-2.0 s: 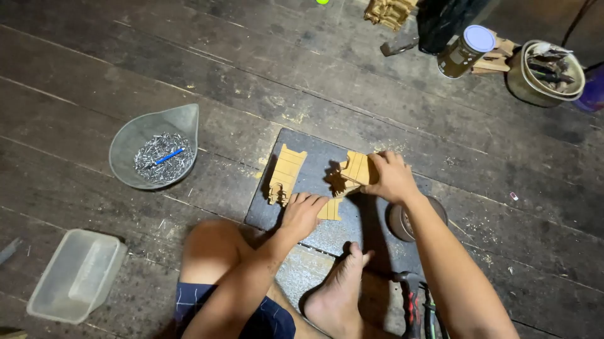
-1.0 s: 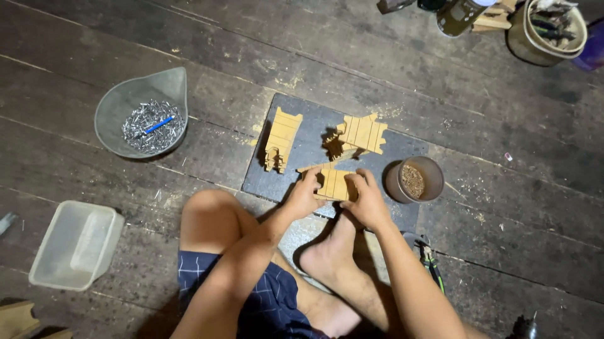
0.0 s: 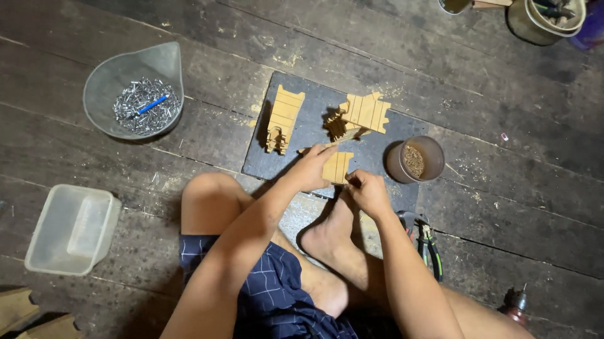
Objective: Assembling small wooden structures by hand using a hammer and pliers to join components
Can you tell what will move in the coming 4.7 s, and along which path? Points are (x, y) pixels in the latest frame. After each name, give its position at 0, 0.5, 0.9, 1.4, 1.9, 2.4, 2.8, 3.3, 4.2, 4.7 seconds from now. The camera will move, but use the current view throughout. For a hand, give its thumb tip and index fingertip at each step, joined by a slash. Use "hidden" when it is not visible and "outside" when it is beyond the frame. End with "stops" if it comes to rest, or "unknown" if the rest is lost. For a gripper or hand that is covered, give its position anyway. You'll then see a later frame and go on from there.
right hand: (347, 186)/(346, 180) (351, 187)/(352, 181) (355, 186)/(355, 172) (418, 166)/(412, 161) (420, 155)/(420, 159) (418, 160)/(421, 162) (414, 157)/(413, 159) (415, 175)/(418, 160) (417, 169)/(420, 167) (420, 164)/(420, 158)

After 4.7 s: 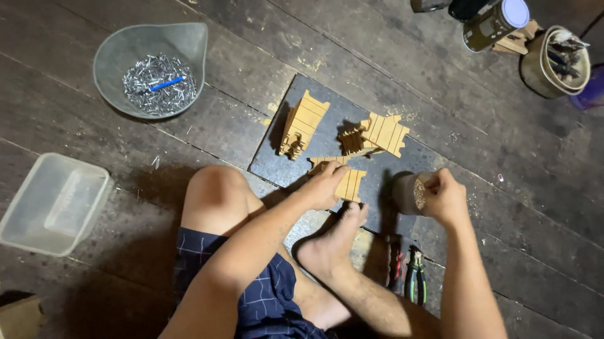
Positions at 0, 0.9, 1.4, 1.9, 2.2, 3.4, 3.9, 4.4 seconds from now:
grooved tapered wooden panel: (347, 184) (348, 183) (352, 190) (350, 186) (357, 193) (351, 184) stops
claw hammer with red and black handle: (396, 264) (400, 268) (402, 271) hidden hidden (372, 218) (369, 214) (379, 225)
left hand: (339, 206)/(349, 172) (338, 203)/(347, 171) (349, 202)/(360, 179) (335, 206)/(352, 167) (356, 206)/(369, 187) (333, 201)/(349, 171) stops
right hand: (428, 191)/(428, 186) (349, 200)/(360, 192) (344, 205)/(338, 183) unknown

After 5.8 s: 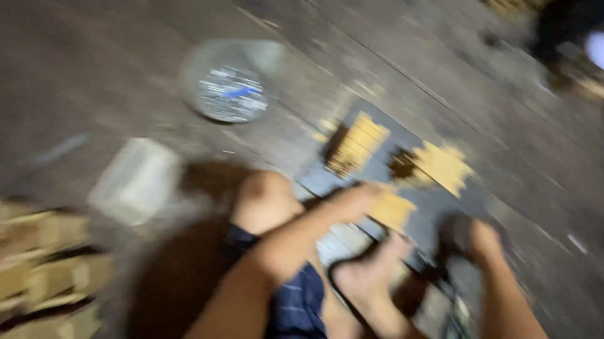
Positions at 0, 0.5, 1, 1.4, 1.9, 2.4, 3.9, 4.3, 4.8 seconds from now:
grooved tapered wooden panel: (390, 210) (391, 202) (397, 209) (397, 206) (384, 199) (382, 199) (393, 200) stops
claw hammer with red and black handle: hidden hidden hidden (417, 298) hidden hidden (391, 227) (401, 233) (393, 234)

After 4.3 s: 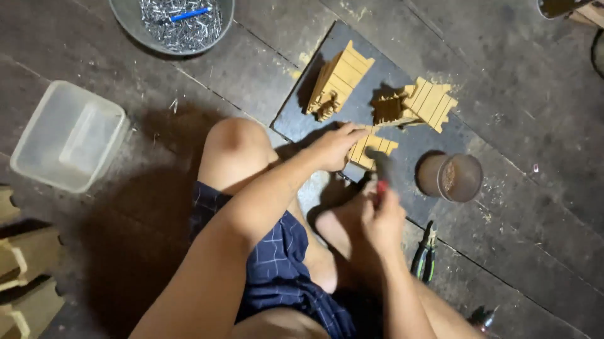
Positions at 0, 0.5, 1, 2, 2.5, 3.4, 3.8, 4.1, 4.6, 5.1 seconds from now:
grooved tapered wooden panel: (372, 151) (375, 147) (371, 153) (433, 223) (416, 176) (375, 147) stops
grooved tapered wooden panel: hidden hidden hidden (415, 210) (407, 168) hidden hidden hidden hidden hidden
grooved tapered wooden panel: (359, 128) (359, 128) (359, 128) (380, 124) (364, 150) (361, 159) stops
claw hammer with red and black handle: (381, 183) (372, 183) (412, 219) hidden hidden hidden hidden hidden hidden hidden
left hand: (339, 166)/(368, 138) (340, 163)/(370, 137) (346, 166)/(370, 135) (362, 144)/(379, 131) (369, 154)/(361, 133) (350, 155)/(351, 146) (351, 156)/(353, 149) (351, 156)/(354, 147) (356, 155)/(355, 151) (356, 155)/(354, 151)
right hand: (366, 200)/(377, 185) (369, 197)/(375, 190) (395, 229)/(405, 225) (436, 231)/(456, 224) (399, 194)/(454, 171) (377, 170)/(396, 147) (382, 173)/(393, 159) (382, 173)/(391, 161) (380, 172)/(392, 161) (379, 172)/(388, 168)

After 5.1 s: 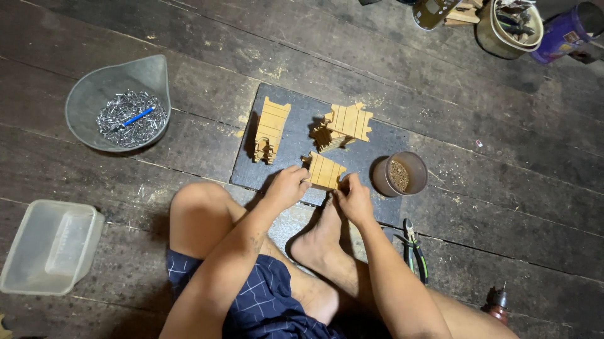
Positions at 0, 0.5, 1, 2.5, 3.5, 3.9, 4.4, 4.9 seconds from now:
left hand: (310, 183)/(307, 181) (322, 189)/(332, 163) (320, 189)/(326, 161) stops
right hand: (337, 191)/(344, 185) (335, 191)/(343, 184) (333, 192)/(343, 185) (394, 174)/(394, 173) (395, 173)/(392, 168) (361, 183)/(361, 178) (336, 183)/(338, 181) (335, 189)/(338, 178)

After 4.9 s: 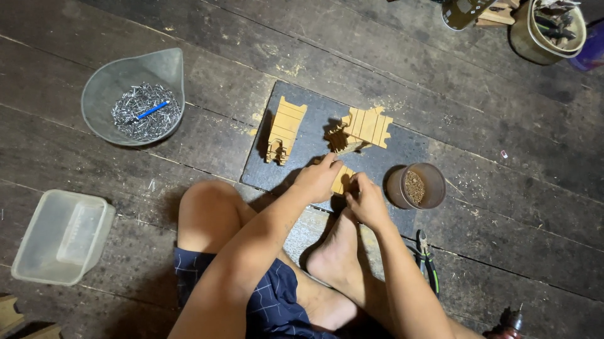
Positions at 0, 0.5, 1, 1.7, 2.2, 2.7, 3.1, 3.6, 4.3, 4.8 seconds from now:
claw hammer with red and black handle: hidden hidden (398, 257) (411, 247) (367, 222) (360, 217) (368, 226) (359, 220) (355, 215) (353, 218)
right hand: (348, 196)/(352, 185) (343, 193)/(355, 180) (384, 267)/(405, 259) (396, 252)/(407, 245) (355, 232)/(367, 217) (347, 224)/(365, 210) (347, 218)/(371, 209) (347, 228)/(360, 219) (347, 228)/(359, 212) (347, 234)/(356, 217)

